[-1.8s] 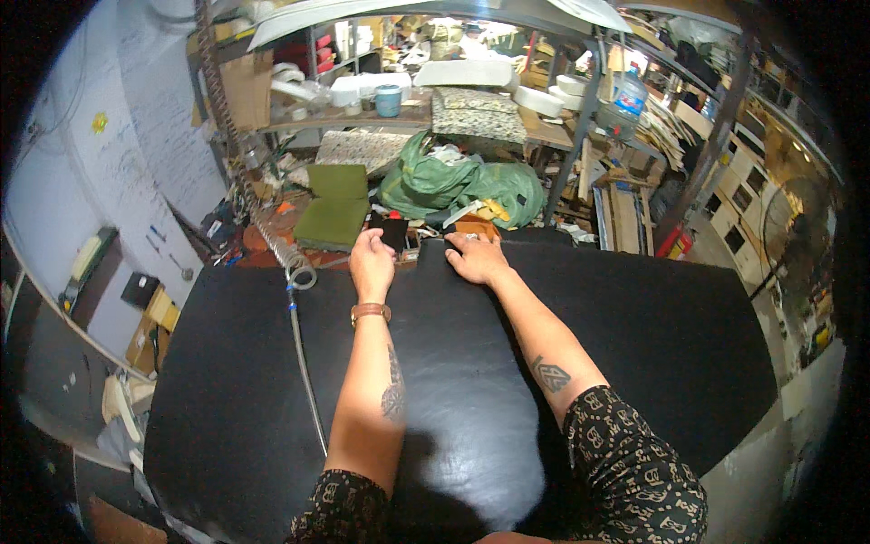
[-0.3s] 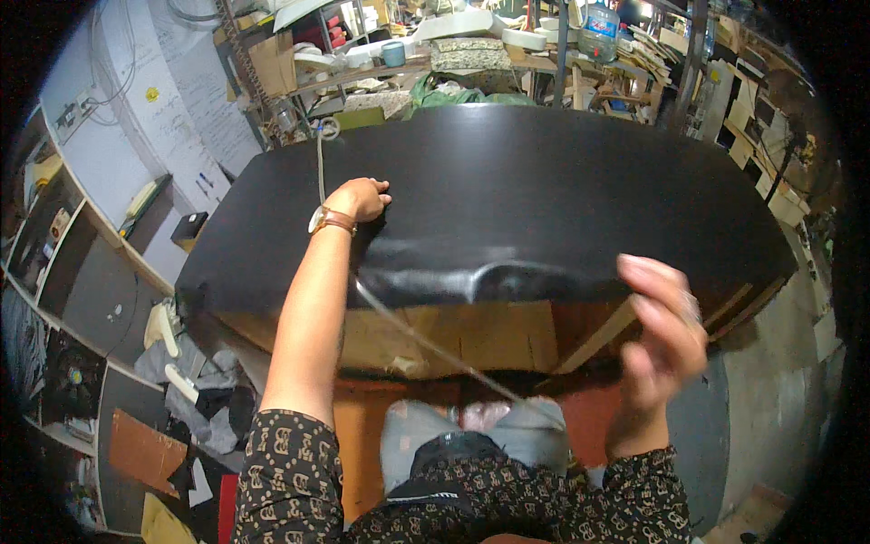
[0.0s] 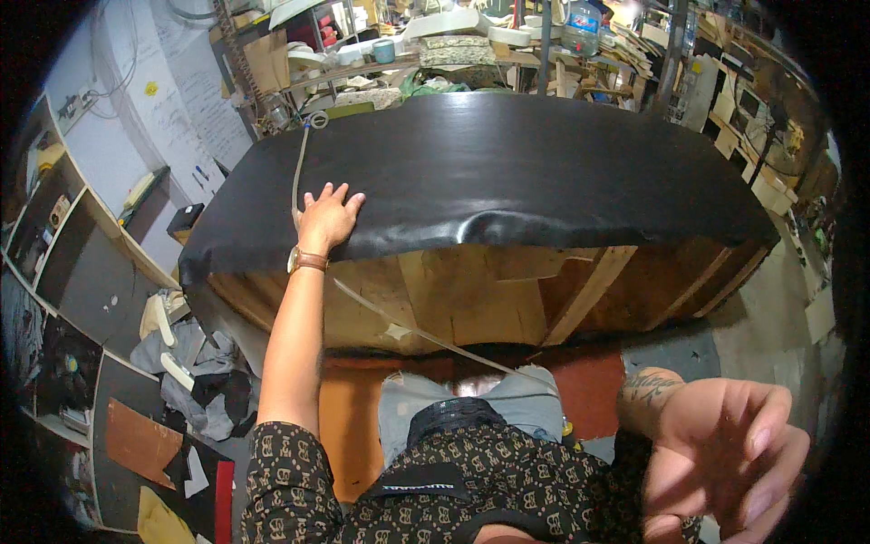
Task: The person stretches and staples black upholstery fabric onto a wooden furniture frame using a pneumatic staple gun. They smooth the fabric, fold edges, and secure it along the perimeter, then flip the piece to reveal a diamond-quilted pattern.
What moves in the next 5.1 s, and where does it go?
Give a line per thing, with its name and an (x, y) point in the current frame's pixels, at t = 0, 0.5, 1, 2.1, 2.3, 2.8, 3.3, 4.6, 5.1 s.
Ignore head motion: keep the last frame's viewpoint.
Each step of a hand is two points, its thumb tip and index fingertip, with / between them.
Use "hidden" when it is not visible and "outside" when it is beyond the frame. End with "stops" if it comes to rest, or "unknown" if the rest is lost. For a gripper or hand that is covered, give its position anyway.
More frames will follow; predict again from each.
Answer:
black leather upholstery sheet: (469, 170) (461, 171) (493, 147) (482, 155) (481, 152) (477, 154) (497, 176) (530, 199) (501, 176)
left hand: (360, 198)/(343, 185) (401, 226)/(400, 207) (392, 214)/(401, 194) (433, 210)/(408, 202) (433, 244)/(412, 211) (434, 241)/(412, 212) (410, 243)/(410, 242) (378, 233)/(413, 197) (406, 241)/(423, 206)

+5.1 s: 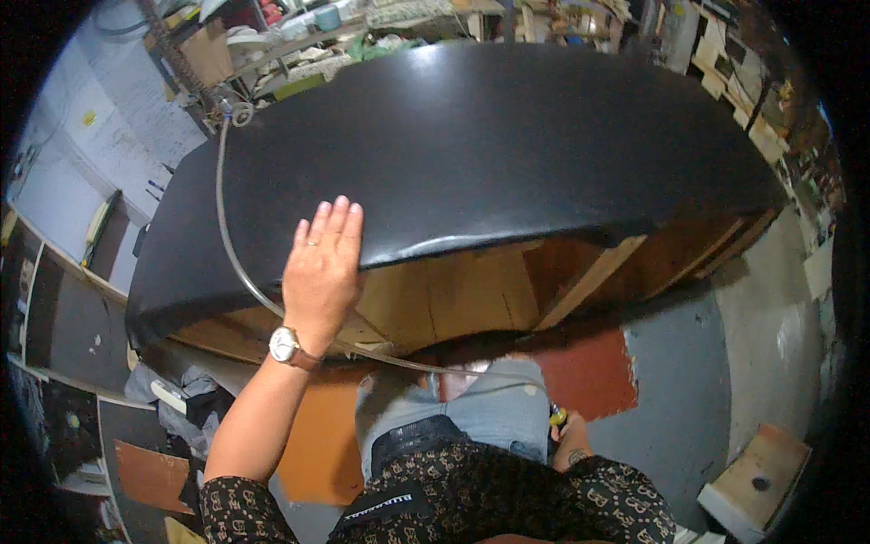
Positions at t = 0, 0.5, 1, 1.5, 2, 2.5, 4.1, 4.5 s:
yellow pneumatic staple gun: (559, 422) (559, 422) (559, 422) (559, 422) (559, 422) (559, 422) (568, 395) (581, 358)
black leather upholstery sheet: (455, 150) (432, 152) (448, 146) (459, 126) (461, 139) (464, 152) (519, 165) (543, 146)
left hand: (342, 254)/(353, 208) (374, 277)/(380, 216) (365, 263)/(360, 249) (356, 234)/(353, 224) (352, 265)/(360, 249) (362, 289)/(362, 276) (308, 262)/(337, 209) (323, 249)/(341, 207)
right hand: (570, 404)/(561, 411) (583, 355)/(590, 357) (477, 290)/(484, 275) (439, 284)/(446, 250) (355, 352)/(384, 344) (386, 250)/(401, 275) (584, 379)/(575, 386) (597, 354)/(574, 351)

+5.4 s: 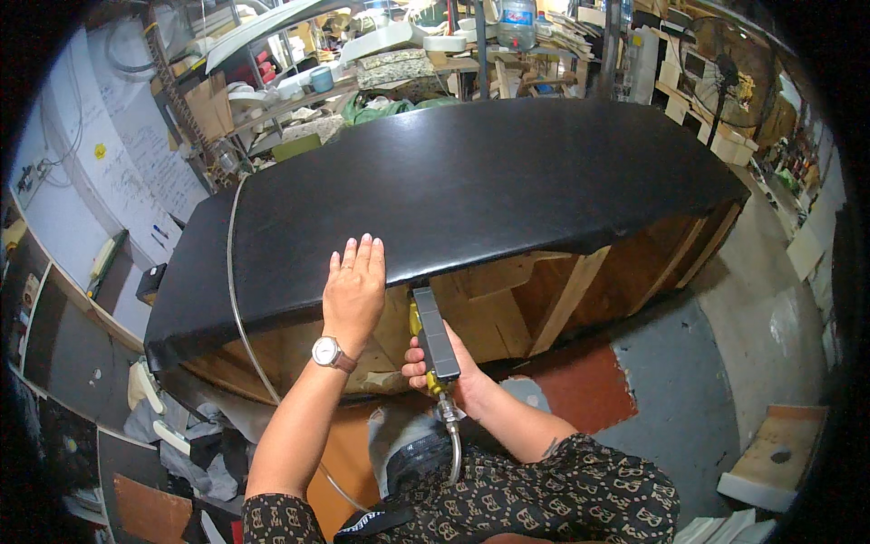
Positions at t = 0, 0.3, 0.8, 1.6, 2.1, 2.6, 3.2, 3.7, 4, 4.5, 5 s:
yellow pneumatic staple gun: (432, 337) (439, 332) (579, 436) hidden hidden hidden hidden hidden (549, 470) (547, 464) (614, 325)
black leather upholstery sheet: (442, 190) (456, 186) (520, 177) (546, 188) (543, 196) (553, 177) (563, 176) (556, 180) (548, 179) (553, 174) (541, 173)
clear air hose: (261, 374) (253, 386) (324, 329) (365, 319) (365, 319) (365, 319) (365, 319) (365, 319) (365, 319) (365, 319) (361, 342)
left hand: (368, 271)/(374, 240) (373, 280)/(378, 238) (388, 407)/(389, 380) (495, 201)/(478, 210) (505, 203)/(488, 205) (554, 263)/(530, 195) (548, 260)/(545, 196) (530, 236)/(529, 198) (532, 231)/(530, 201) stops
right hand: (433, 316)/(417, 342) (450, 308)/(432, 332) (594, 425)/(582, 428) (593, 236)/(558, 219) (604, 248)/(553, 239) (590, 269)/(536, 244) (588, 266)/(519, 226) (536, 301)/(523, 300) (563, 452)/(570, 454) (575, 445)/(571, 446) (639, 314)/(625, 297)

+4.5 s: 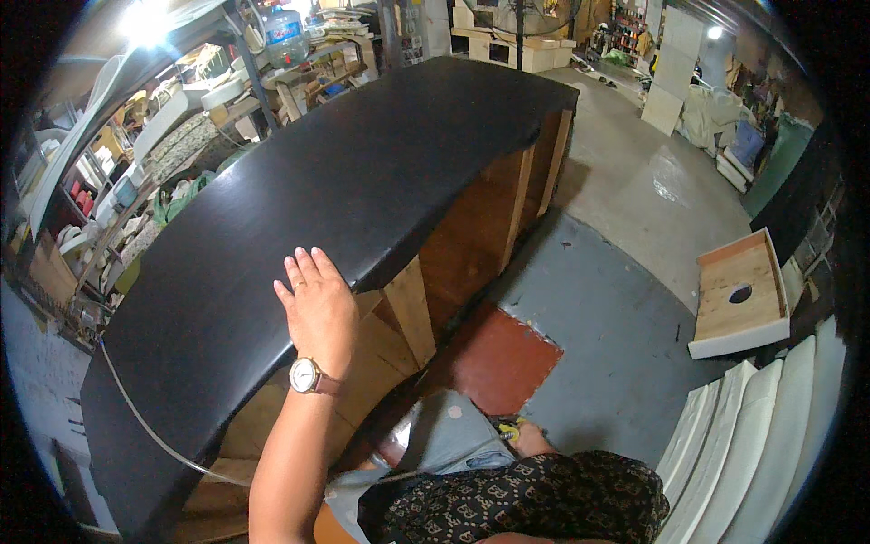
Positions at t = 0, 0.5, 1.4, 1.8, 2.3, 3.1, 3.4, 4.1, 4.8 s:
yellow pneumatic staple gun: (514, 434) (481, 311) (429, 348) (397, 348) (384, 356) (383, 379) (474, 383) (466, 426) hidden
black leather upholstery sheet: (319, 211) (308, 215) (315, 206) (307, 212) (301, 230) (194, 342) stops
clear air hose: (224, 477) (229, 498) (224, 505) (224, 505) (200, 511) (232, 480) (259, 406) stops
left hand: (323, 281)/(309, 252) (325, 278)/(309, 250) (326, 279)/(310, 251) (329, 282)/(312, 251) (288, 340)/(273, 292) (196, 467)/(170, 420) outside (198, 506)/(163, 468) (130, 513)/(126, 522)
right hand: (523, 411)/(522, 412) (489, 307)/(465, 294) (447, 333)/(445, 365) (416, 330)/(422, 364) (403, 335)/(408, 371) (391, 359)/(379, 371) (468, 358)/(464, 372) (447, 418)/(456, 424) (356, 421)/(371, 422)

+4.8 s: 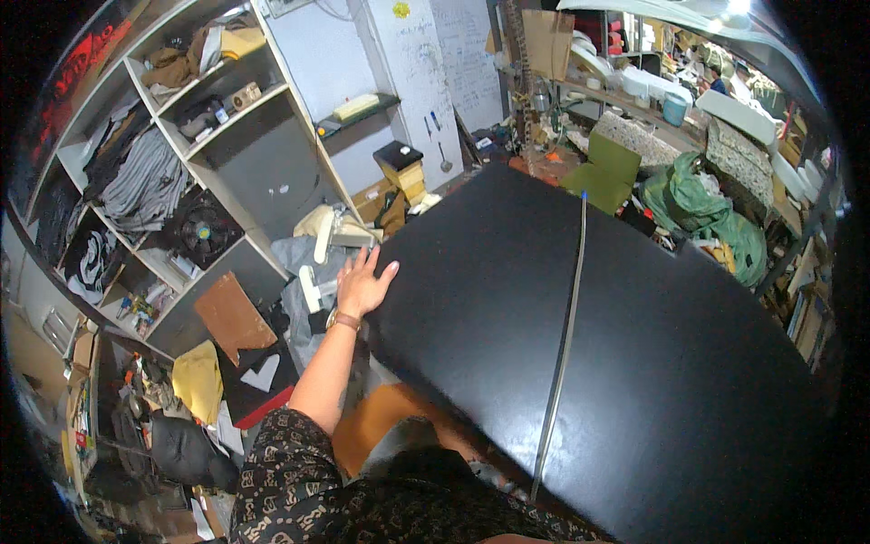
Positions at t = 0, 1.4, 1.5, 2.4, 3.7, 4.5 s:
clear air hose: (561, 367) (450, 367) (478, 314) (430, 302) hidden hidden
left hand: (395, 266)/(376, 249) (346, 333)/(356, 324) (374, 385)/(393, 369) (401, 220)/(401, 213) (537, 199)/(544, 188) (550, 196)/(542, 201)
right hand: (545, 467)/(542, 475) (375, 386)/(399, 357) (373, 382)/(391, 355) (463, 413)/(467, 393) (576, 330)/(610, 289) (562, 220)/(581, 209)

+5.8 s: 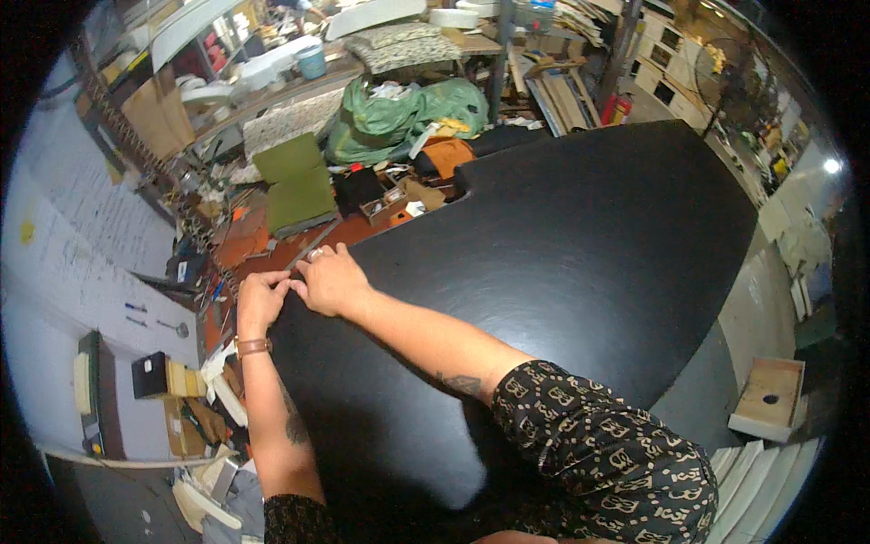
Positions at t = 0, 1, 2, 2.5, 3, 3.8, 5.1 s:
yellow pneumatic staple gun: (559, 472) (559, 472) (559, 472) (559, 472) (559, 472) (559, 472) (545, 438)
black leather upholstery sheet: (510, 292) (498, 301) (499, 324) (560, 362) (619, 402) (614, 381) (600, 412)
left hand: (288, 281)/(285, 273) (308, 285)/(298, 267) (292, 277)/(269, 268) (418, 431)/(371, 391) (436, 495)/(441, 476) (461, 470)/(439, 452) (445, 477)/(452, 454)
right hand: (299, 283)/(305, 269) (321, 278)/(326, 261) (362, 300)/(365, 260) (466, 411)/(466, 354) (513, 451)/(494, 444) (492, 460)/(496, 423) (555, 433)/(563, 436)

